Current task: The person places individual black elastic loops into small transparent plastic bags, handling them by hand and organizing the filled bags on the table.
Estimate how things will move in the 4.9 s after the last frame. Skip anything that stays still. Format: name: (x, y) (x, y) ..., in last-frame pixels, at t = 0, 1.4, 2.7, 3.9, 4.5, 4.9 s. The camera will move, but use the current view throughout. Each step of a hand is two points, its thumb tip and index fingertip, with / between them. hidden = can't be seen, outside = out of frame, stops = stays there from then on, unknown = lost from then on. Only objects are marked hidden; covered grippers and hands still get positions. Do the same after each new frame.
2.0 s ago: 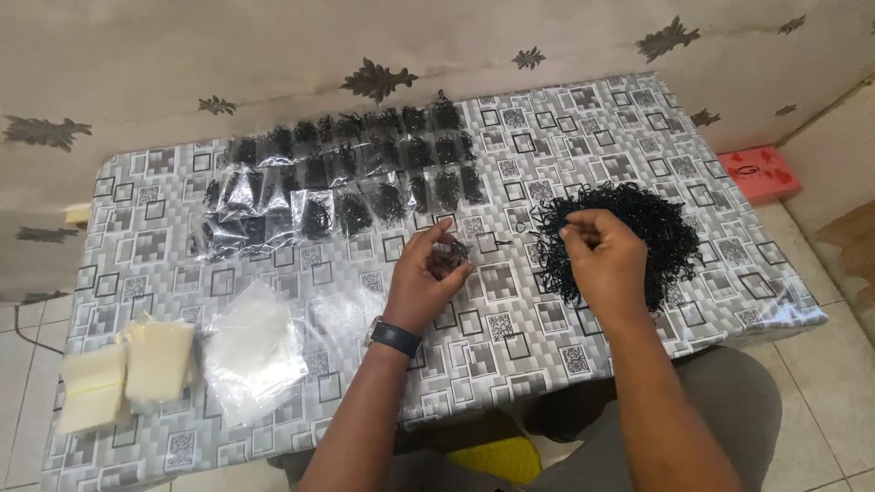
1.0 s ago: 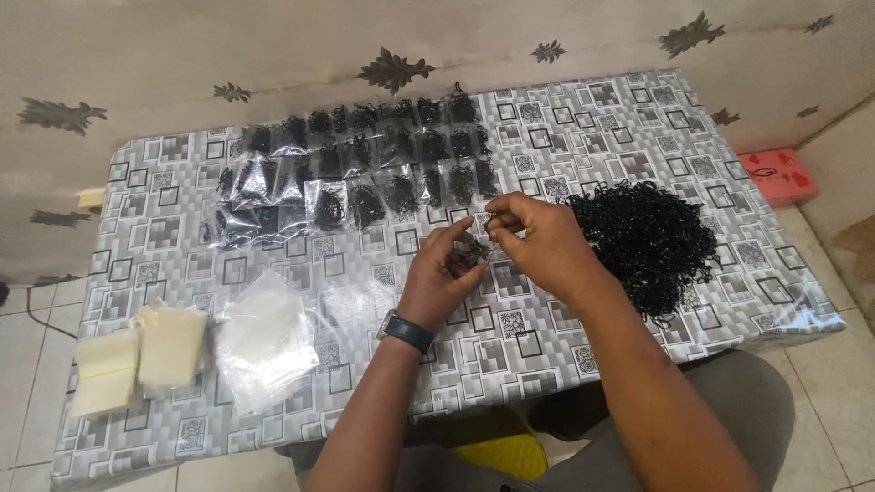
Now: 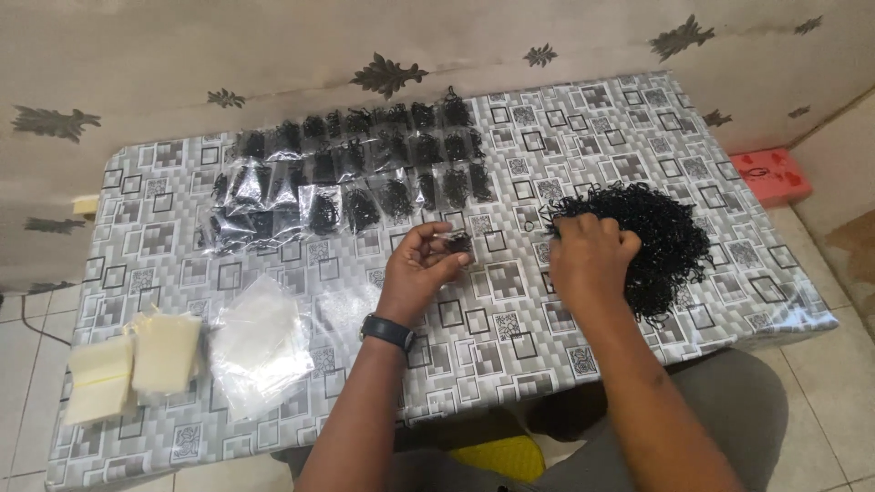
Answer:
small clear plastic bag of black elastic loops: (448, 247) (465, 260) (470, 259) (448, 251) (469, 266) (471, 261)
left hand: (466, 258)/(447, 228) (479, 266)/(476, 248) (481, 277)/(475, 242) (466, 262)/(455, 231) (481, 285)/(481, 243) (479, 281)/(476, 237)
right hand: (559, 248)/(560, 230) (512, 241)/(497, 218) (491, 229)/(476, 224) (560, 266)/(561, 250) (498, 236)/(495, 227) (499, 239)/(480, 234)

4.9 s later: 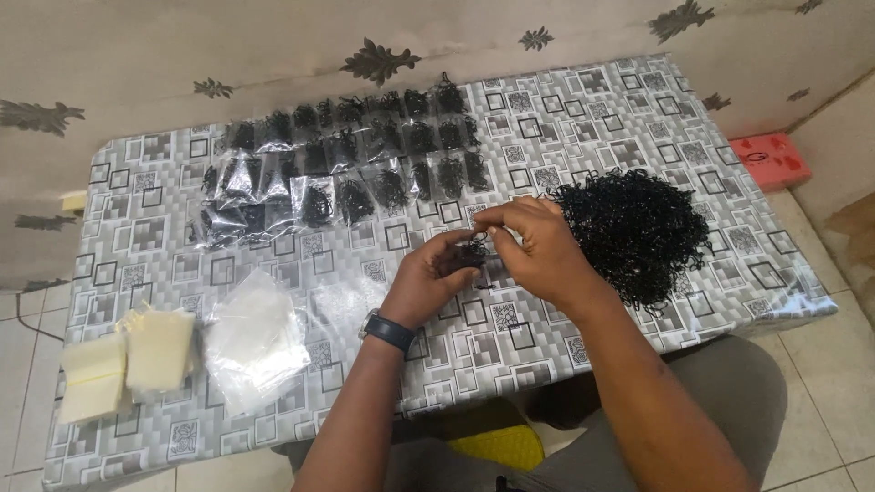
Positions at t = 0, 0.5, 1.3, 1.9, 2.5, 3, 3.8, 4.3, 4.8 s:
small clear plastic bag of black elastic loops: (468, 253) (460, 252) (458, 253) (456, 251) (464, 258) (463, 257) (430, 251) (439, 252) (452, 256)
left hand: (476, 273)/(472, 228) (477, 267)/(468, 225) (469, 267)/(462, 235) (474, 269)/(463, 230) (476, 276)/(472, 235) (475, 276)/(473, 233) (446, 259)/(439, 221) (454, 264)/(450, 223) (466, 275)/(460, 225)
right hand: (496, 230)/(476, 225) (502, 225)/(491, 216) (555, 239)/(550, 229) (539, 249)/(541, 224) (519, 231)/(513, 221) (504, 223)/(483, 219) (468, 298)/(472, 271) (485, 269)/(476, 251) (563, 246)/(558, 237)

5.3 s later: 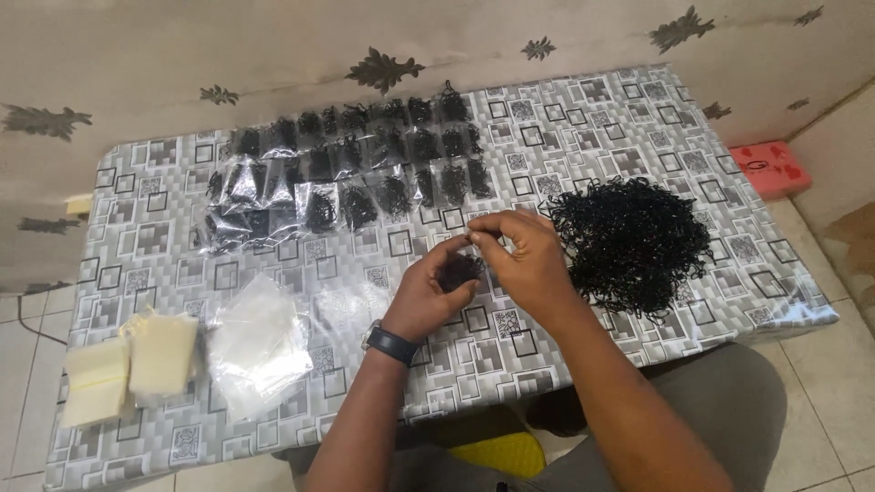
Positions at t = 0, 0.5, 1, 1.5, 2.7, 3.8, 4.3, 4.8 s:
small clear plastic bag of black elastic loops: (459, 269) (458, 265) (460, 256) (444, 248) (445, 252) (248, 178) (267, 170) (236, 185)
left hand: (474, 283)/(472, 234) (478, 284)/(470, 232) (469, 267)/(468, 248) (462, 259)/(449, 230) (459, 267)/(445, 233) (263, 184)/(225, 150) (282, 172)/(247, 136) (337, 247)/(332, 224)
right hand: (476, 234)/(468, 228) (480, 252)/(468, 228) (489, 247)/(485, 226) (508, 266)/(503, 247) (524, 258)/(524, 245) (518, 259)/(514, 247) (518, 257)/(513, 245) (526, 259)/(538, 241)

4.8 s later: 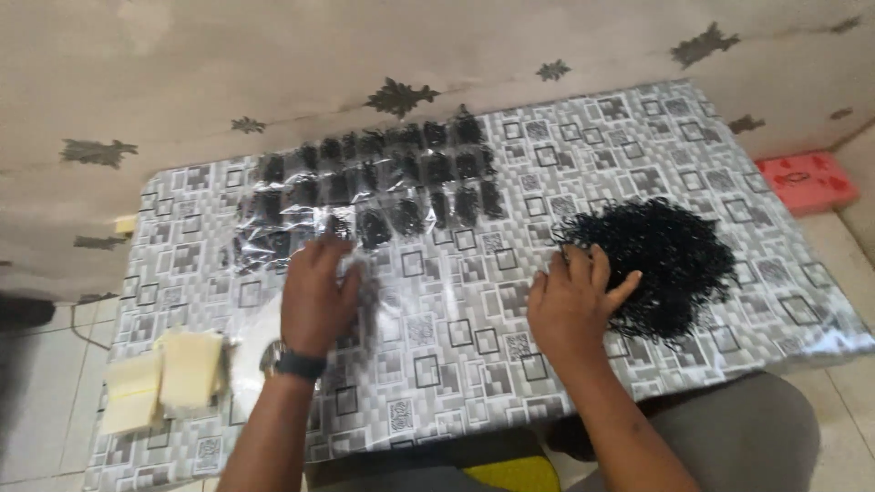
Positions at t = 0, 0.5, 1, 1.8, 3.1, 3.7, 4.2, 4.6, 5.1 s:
left hand: (356, 267)/(352, 245) (427, 382)/(424, 356) (438, 375)/(435, 357) (431, 378)/(426, 353) (433, 359)/(429, 340) (439, 360)/(436, 325) (444, 341)/(447, 311) (447, 340)/(452, 311) (377, 337)/(370, 321)
right hand: (543, 279)/(555, 261) (531, 285)/(545, 259) (531, 286)/(539, 265) (560, 298)/(592, 250) (640, 315)/(679, 280) (601, 301)/(615, 270) (614, 278)/(612, 259) (604, 291)/(602, 275) (613, 307)/(624, 285)

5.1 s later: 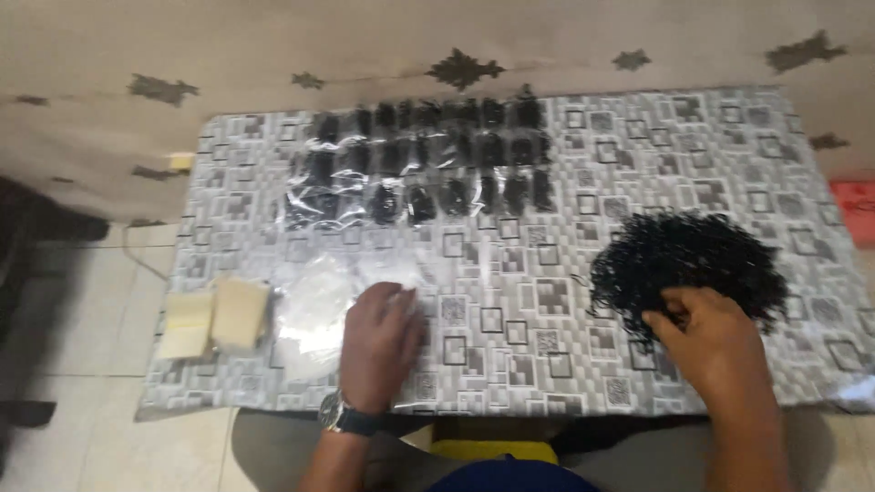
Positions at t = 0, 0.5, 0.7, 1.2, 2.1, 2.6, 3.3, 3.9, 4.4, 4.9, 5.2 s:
small clear plastic bag: hidden hidden (321, 307) (274, 298) (532, 287) (533, 292) (531, 304) (511, 278) (523, 243) stops
left hand: (417, 311)/(412, 295) (342, 313)/(338, 305) (345, 316)/(328, 303) (284, 290)/(270, 287) (521, 303)/(516, 283) (526, 299)/(521, 275) (540, 328)/(544, 275) (536, 299)/(513, 251) (542, 264)/(523, 215) stops
right hand: (650, 317)/(664, 297) (667, 298)/(673, 279) (648, 311)/(657, 291) (622, 302)/(630, 279) (550, 302)/(562, 289) (546, 300)/(543, 296) (555, 316)/(528, 299) (631, 288)/(634, 283) (558, 213)/(558, 204) (555, 226)/(551, 221) (558, 229)/(549, 221)

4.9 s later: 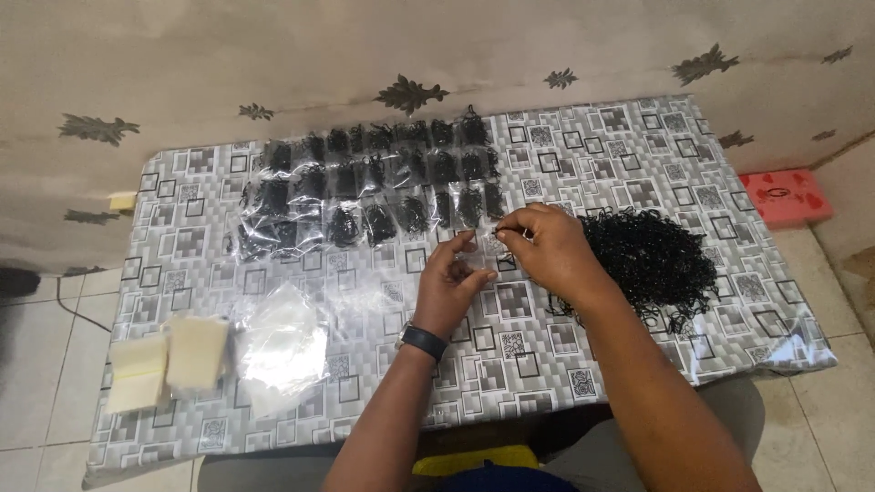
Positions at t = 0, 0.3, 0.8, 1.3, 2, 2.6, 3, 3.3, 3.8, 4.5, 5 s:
small clear plastic bag: (476, 256) (477, 255) (462, 259) (432, 259) (474, 277) stops
left hand: (493, 274)/(470, 232) (494, 276)/(475, 231) (492, 271)/(466, 227) (459, 256)/(423, 224) (505, 295)/(485, 246) (501, 295)/(482, 246) (500, 293)/(479, 245) (501, 292)/(480, 245) (502, 294)/(482, 246) (500, 292)/(477, 243) (493, 290)/(488, 261)
right hand: (502, 234)/(498, 231) (506, 238)/(497, 230) (520, 230)/(504, 224) (502, 286)/(492, 272) (537, 259)/(541, 249) (516, 259)/(513, 254) (568, 264)/(569, 246) (590, 266)/(589, 260) (518, 258)/(514, 247) (512, 251)/(504, 247) (517, 256)/(491, 245)

